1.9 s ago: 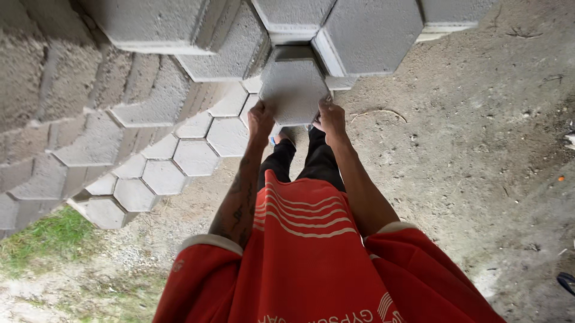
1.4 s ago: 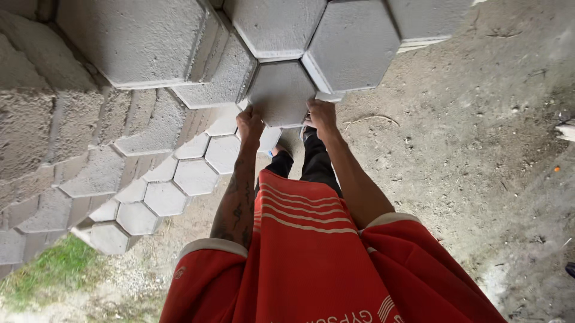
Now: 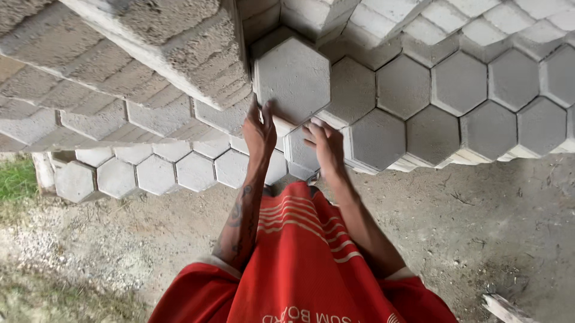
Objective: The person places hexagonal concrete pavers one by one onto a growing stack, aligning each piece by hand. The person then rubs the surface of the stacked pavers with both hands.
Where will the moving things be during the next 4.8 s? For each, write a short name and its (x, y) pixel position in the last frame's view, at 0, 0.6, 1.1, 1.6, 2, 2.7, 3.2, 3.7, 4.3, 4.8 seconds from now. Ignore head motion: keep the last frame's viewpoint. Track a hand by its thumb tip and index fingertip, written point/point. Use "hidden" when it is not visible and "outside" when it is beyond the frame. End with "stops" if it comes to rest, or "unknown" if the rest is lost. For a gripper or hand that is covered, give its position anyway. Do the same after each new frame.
gray hexagonal concrete paver: (293, 81) (297, 80) (313, 137) (320, 162) (317, 157) (322, 145) (314, 146) stops
gray hexagonal concrete paver: hidden hidden (291, 81) (291, 81) (291, 81) (291, 81) (291, 81) (289, 82) (294, 99) (314, 150)
left hand: (267, 102)/(254, 95) (268, 98)/(256, 93) (281, 135)/(272, 122) (295, 152)/(295, 145) (291, 157)/(294, 162) (300, 146)/(300, 142) (278, 132)/(279, 132) (266, 109)/(266, 121) (264, 125)/(255, 106) (285, 148)/(283, 131)
right hand: (309, 124)/(306, 123) (322, 77)/(335, 55) (334, 151)/(352, 138) (336, 171)/(348, 169) (331, 172)/(327, 174) (339, 161)/(332, 165) (334, 120)/(334, 113) (308, 108)/(311, 126) (316, 96)/(327, 82) (333, 159)/(346, 154)

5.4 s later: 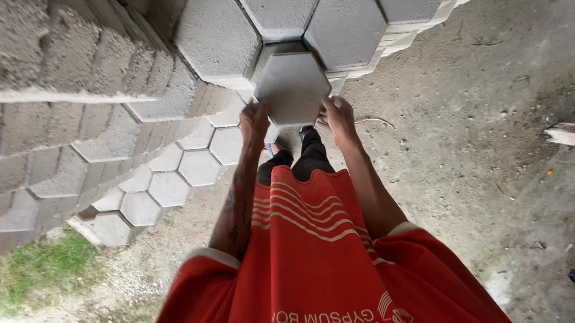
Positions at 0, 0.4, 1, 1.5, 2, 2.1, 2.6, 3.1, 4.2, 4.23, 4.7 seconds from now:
gray hexagonal concrete paver: (292, 88) (286, 72) (287, 71) (285, 76) stops
left hand: (263, 108)/(267, 110) (255, 93)/(262, 95) (258, 93)/(254, 85) (272, 106)/(269, 79) (324, 71)/(311, 54) (348, 53)/(335, 31) (393, 34)/(380, 11) outside outside outside outside
right hand: (323, 95)/(328, 95) (319, 76)/(318, 81) (319, 86)/(315, 92) (326, 73)/(333, 42) (406, 15)/outside (403, 35)/outside (428, 21)/outside outside outside outside outside

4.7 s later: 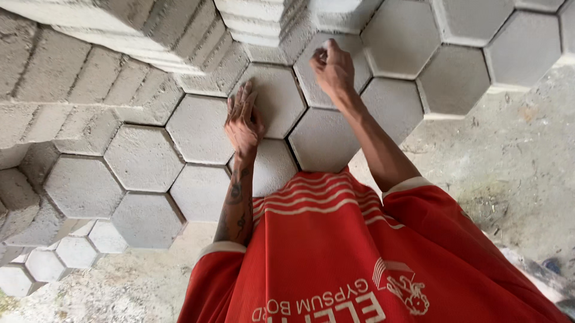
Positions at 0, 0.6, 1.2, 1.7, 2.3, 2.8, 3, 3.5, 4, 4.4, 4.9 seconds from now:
left hand: (251, 105)/(256, 90) (256, 111)/(263, 96) (350, 141)/(358, 126) (438, 110)/(450, 94) (538, 55)/(557, 34) outside outside outside outside outside outside
right hand: (316, 56)/(321, 52) (357, 121)/(358, 123) (403, 128)/(396, 137) (473, 94)/(470, 104) outside outside outside outside outside outside outside

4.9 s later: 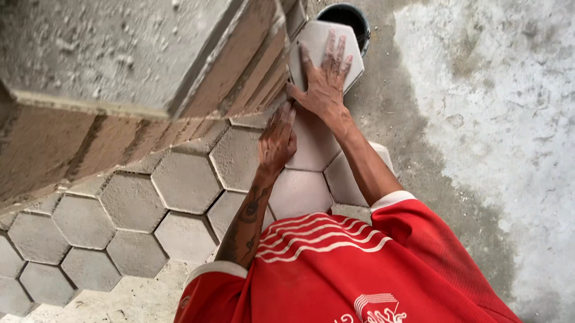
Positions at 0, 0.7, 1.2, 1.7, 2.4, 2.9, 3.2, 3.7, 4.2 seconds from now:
left hand: (286, 128)/(293, 112) (241, 155)/(236, 138) (227, 169)/(221, 152) (227, 172)/(220, 155) (189, 194)/(173, 182) (181, 197)/(167, 183) stops
right hand: (286, 87)/(301, 41) (273, 124)/(291, 97) (258, 136)/(262, 111) (242, 157)/(250, 133) (231, 150)/(220, 152) (234, 149)/(217, 147) (219, 150)/(213, 159) (217, 148)/(212, 131) (224, 141)/(233, 122)

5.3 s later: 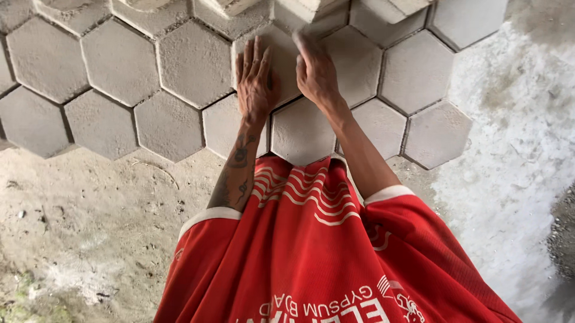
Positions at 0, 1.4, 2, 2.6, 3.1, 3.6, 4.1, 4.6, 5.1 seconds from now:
left hand: (271, 70)/(270, 47) (189, 69)/(183, 42) (181, 61)/(180, 38) (178, 56)/(177, 35) (179, 58)/(178, 38) (177, 58)/(177, 37) (175, 58)/(177, 41) stops
right hand: (300, 55)/(294, 34) (252, 51)/(264, 30) (253, 35)/(254, 16) (238, 33)/(253, 8) (216, 28)/(222, 27) (202, 46)/(206, 17) (200, 47)/(200, 29) (222, 44)/(236, 22) (234, 35)/(259, 14)

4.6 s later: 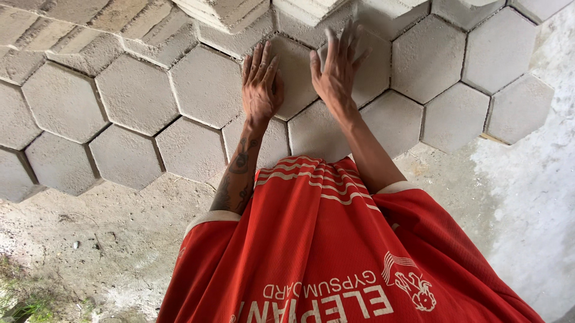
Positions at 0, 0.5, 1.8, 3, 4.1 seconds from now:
left hand: (277, 72)/(278, 54) (276, 72)/(278, 53) (243, 130)/(227, 109) (220, 113)/(218, 88) (200, 66)/(189, 44)
right hand: (314, 50)/(329, 26) (322, 38)/(347, 13) (293, 100)/(320, 72) (257, 104)/(296, 87) (245, 34)/(271, 9)

